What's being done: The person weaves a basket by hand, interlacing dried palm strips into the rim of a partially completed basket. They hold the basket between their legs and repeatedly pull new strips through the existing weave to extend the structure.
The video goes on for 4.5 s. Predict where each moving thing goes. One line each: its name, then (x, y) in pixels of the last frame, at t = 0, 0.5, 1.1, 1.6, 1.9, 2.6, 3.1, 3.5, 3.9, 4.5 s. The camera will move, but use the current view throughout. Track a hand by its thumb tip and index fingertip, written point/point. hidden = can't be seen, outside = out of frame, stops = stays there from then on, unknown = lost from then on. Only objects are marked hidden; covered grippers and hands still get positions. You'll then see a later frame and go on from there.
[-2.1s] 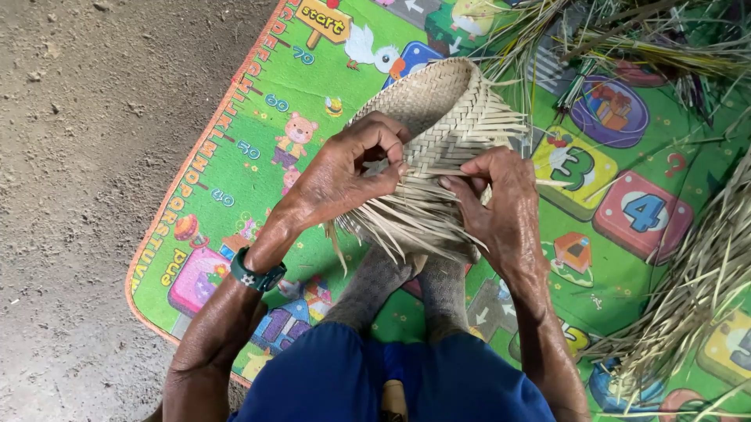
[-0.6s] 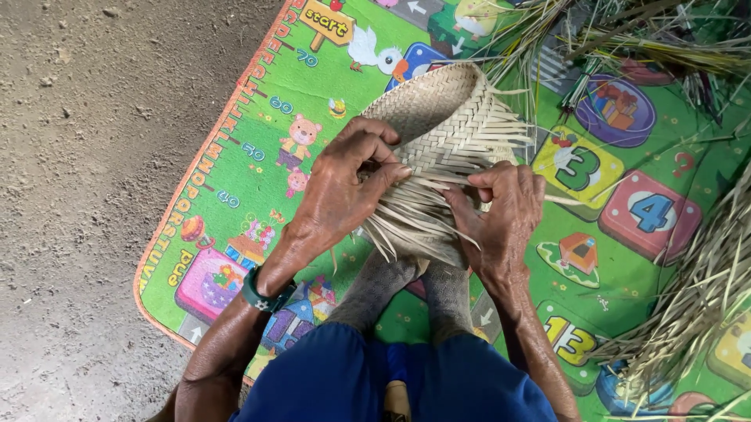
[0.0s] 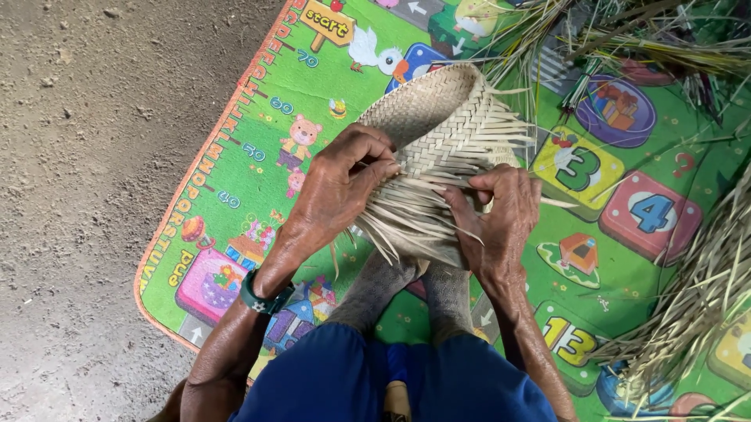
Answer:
woven palm basket: (432, 157) (433, 156) (431, 156) (431, 157) (431, 157) (430, 164) (426, 165) (434, 159) (442, 148) (443, 146)
thin pointed weaving stick: (499, 192) (498, 191) (500, 193) (501, 192) (501, 192) (565, 198) (482, 227) (487, 229) (488, 215) (485, 211)
left hand: (398, 162)/(394, 164) (406, 165)/(397, 166) (409, 181)/(405, 168) (389, 169)/(403, 171) (388, 173)/(410, 176) (403, 186)/(403, 138) (400, 185)/(396, 192) (412, 189)/(404, 193) (429, 182)/(426, 181) (446, 194)/(443, 189)
right hand: (444, 185)/(475, 187) (444, 184)/(478, 190) (449, 190)/(481, 191) (451, 185)/(481, 187) (446, 186)/(480, 187) (489, 195)/(541, 170) (448, 207)/(447, 201) (453, 209)/(453, 211) (456, 182)/(454, 174) (464, 192)/(461, 185)

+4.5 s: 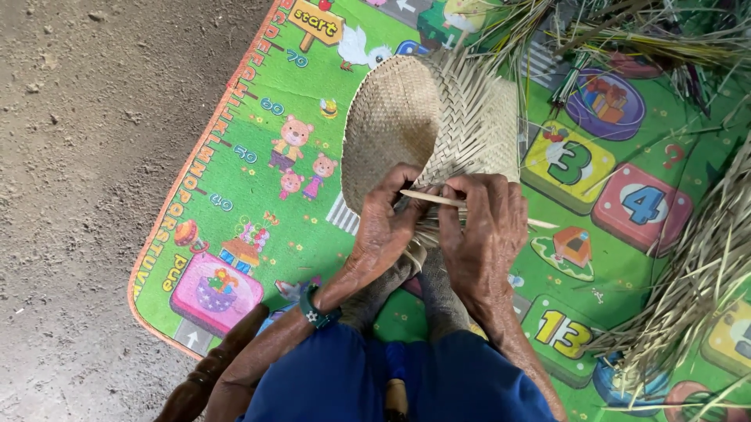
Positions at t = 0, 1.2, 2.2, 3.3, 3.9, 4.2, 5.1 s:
woven palm basket: (432, 143) (425, 155) (419, 151) (420, 158) (421, 160) (420, 161) (438, 159)
thin pointed weaving stick: (475, 207) (516, 212) (482, 225) (532, 202) (544, 199) (541, 191) (530, 144)
left hand: (437, 191)/(433, 186) (418, 190)/(425, 181) (428, 186)/(435, 142) (400, 162)/(390, 108) (405, 166)/(398, 112) (411, 168)/(403, 115) (439, 141)/(433, 63)
right hand: (454, 189)/(452, 182) (466, 198)/(473, 184) (433, 192)/(432, 186) (480, 180)/(498, 191) (479, 179)/(501, 192) (474, 179)/(494, 185) (482, 130)/(499, 127)

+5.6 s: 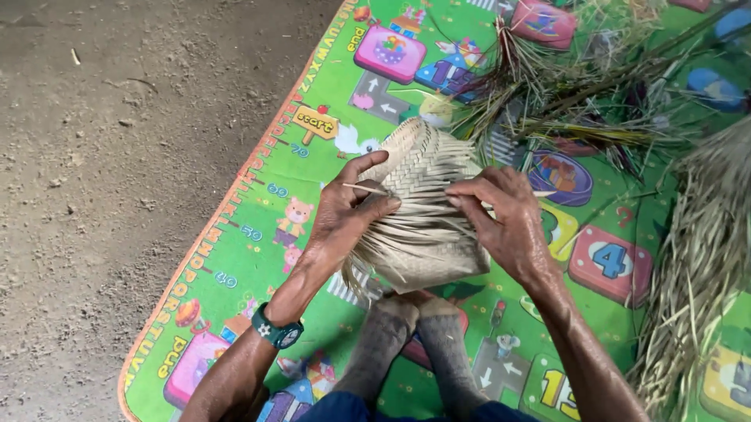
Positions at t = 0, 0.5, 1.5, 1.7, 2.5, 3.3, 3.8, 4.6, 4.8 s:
woven palm basket: (420, 202) (403, 203) (419, 208) stops
thin pointed weaving stick: (493, 195) (461, 199) (465, 214) (463, 216) (455, 218) (462, 226) stops
left hand: (397, 203)/(383, 155) (380, 194)/(376, 169) (393, 222)/(399, 213) (394, 220)/(394, 215) (386, 217)/(380, 219) (381, 221)/(372, 223) (384, 218)/(371, 223) (384, 220)/(385, 227) (380, 223)/(380, 225)
right hand: (451, 195)/(447, 192) (433, 200)/(428, 193) (437, 218)/(437, 207) (440, 221)/(436, 212) (436, 221)/(442, 216) (425, 224)/(440, 222) stops

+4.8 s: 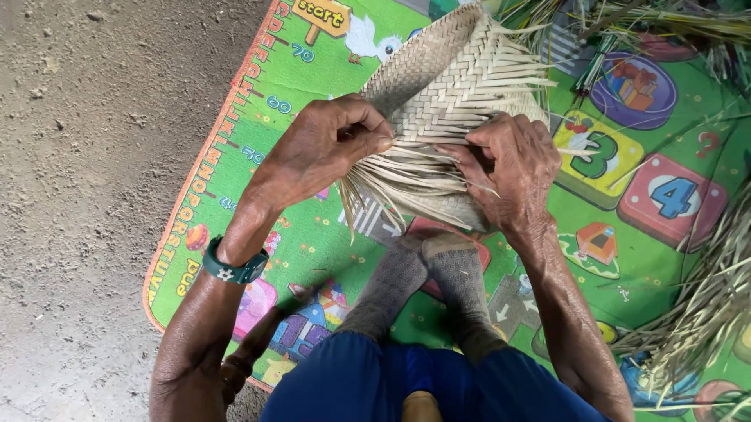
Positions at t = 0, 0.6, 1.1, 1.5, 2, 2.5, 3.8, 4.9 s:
thin pointed weaving stick: (495, 147) (495, 145) (501, 148) (498, 146) (494, 152) (501, 153) (538, 157) (508, 183)
left hand: (389, 141)/(390, 144) (383, 139)/(383, 138) (395, 141)/(388, 140) (392, 141)/(389, 147) (400, 150)/(389, 152) (406, 146)/(395, 147) (415, 140)/(411, 139) (447, 171)/(450, 170)
right hand: (444, 146)/(472, 140) (443, 143)/(472, 139) (443, 143)/(484, 148) (438, 150)/(476, 149) (442, 156)/(471, 153) (438, 156)/(479, 152) (472, 148)/(516, 151) (471, 165)/(471, 157)

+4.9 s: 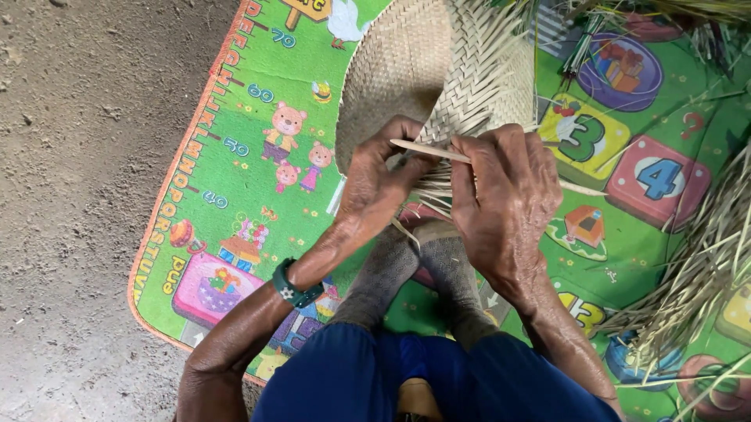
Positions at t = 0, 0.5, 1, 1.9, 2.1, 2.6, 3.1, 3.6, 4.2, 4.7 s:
woven palm basket: (434, 100) (438, 101) (432, 134) (424, 134) (412, 130) (412, 132) (411, 127) (404, 130) (406, 132) (411, 134)
thin pointed weaving stick: (495, 165) (513, 150) (538, 136) (506, 167) (472, 160) (579, 128) (668, 149) (578, 147) (579, 150) (559, 127)
left hand: (433, 156)/(436, 155) (442, 157)/(429, 169) (431, 156)/(427, 163) (451, 174)/(440, 135) (438, 170)/(426, 162) (421, 148)/(397, 120) (392, 127)/(381, 133) (394, 125)/(377, 159) (396, 128)/(395, 159) (398, 133)/(391, 162)
right hand: (457, 149)/(457, 140) (489, 143)/(497, 137) (500, 137)/(514, 122) (458, 168)/(463, 173) (415, 168)/(423, 160) (528, 129)/(535, 141) (647, 113)/(604, 82) (494, 127)/(459, 125) (492, 132)/(456, 134) (488, 139)/(460, 135)

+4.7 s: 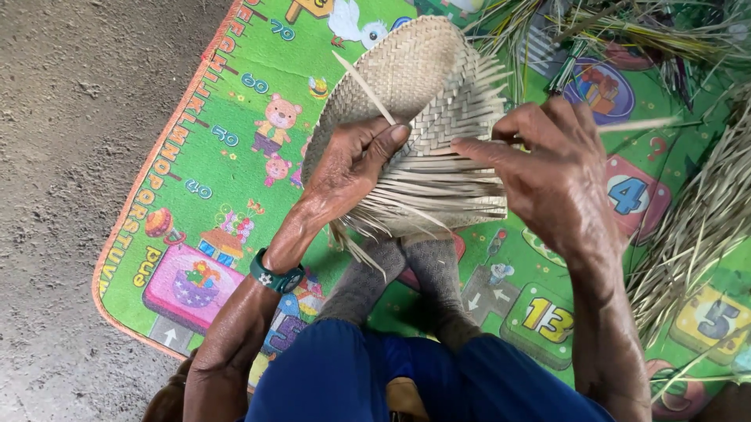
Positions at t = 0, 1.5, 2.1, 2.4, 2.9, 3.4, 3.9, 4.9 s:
woven palm basket: (417, 134) (420, 137) (423, 135) (424, 135) stops
thin pointed weaving stick: (557, 137) (499, 144) (502, 146) (501, 148) (509, 148) (508, 149) (507, 147) (504, 170)
left hand: (406, 131)/(395, 160) (390, 156)/(386, 158) (387, 148)/(374, 156) (385, 149)/(374, 160) (398, 149)/(378, 161) (388, 156)/(374, 150) (400, 147)/(380, 158) (411, 153)/(412, 118)
right hand: (488, 144)/(464, 138) (443, 149)/(454, 148) (436, 148)/(462, 148) (433, 148)/(469, 151) (432, 151)/(474, 150) (433, 151)/(474, 150) (430, 148)/(473, 149) (452, 155)/(452, 147)

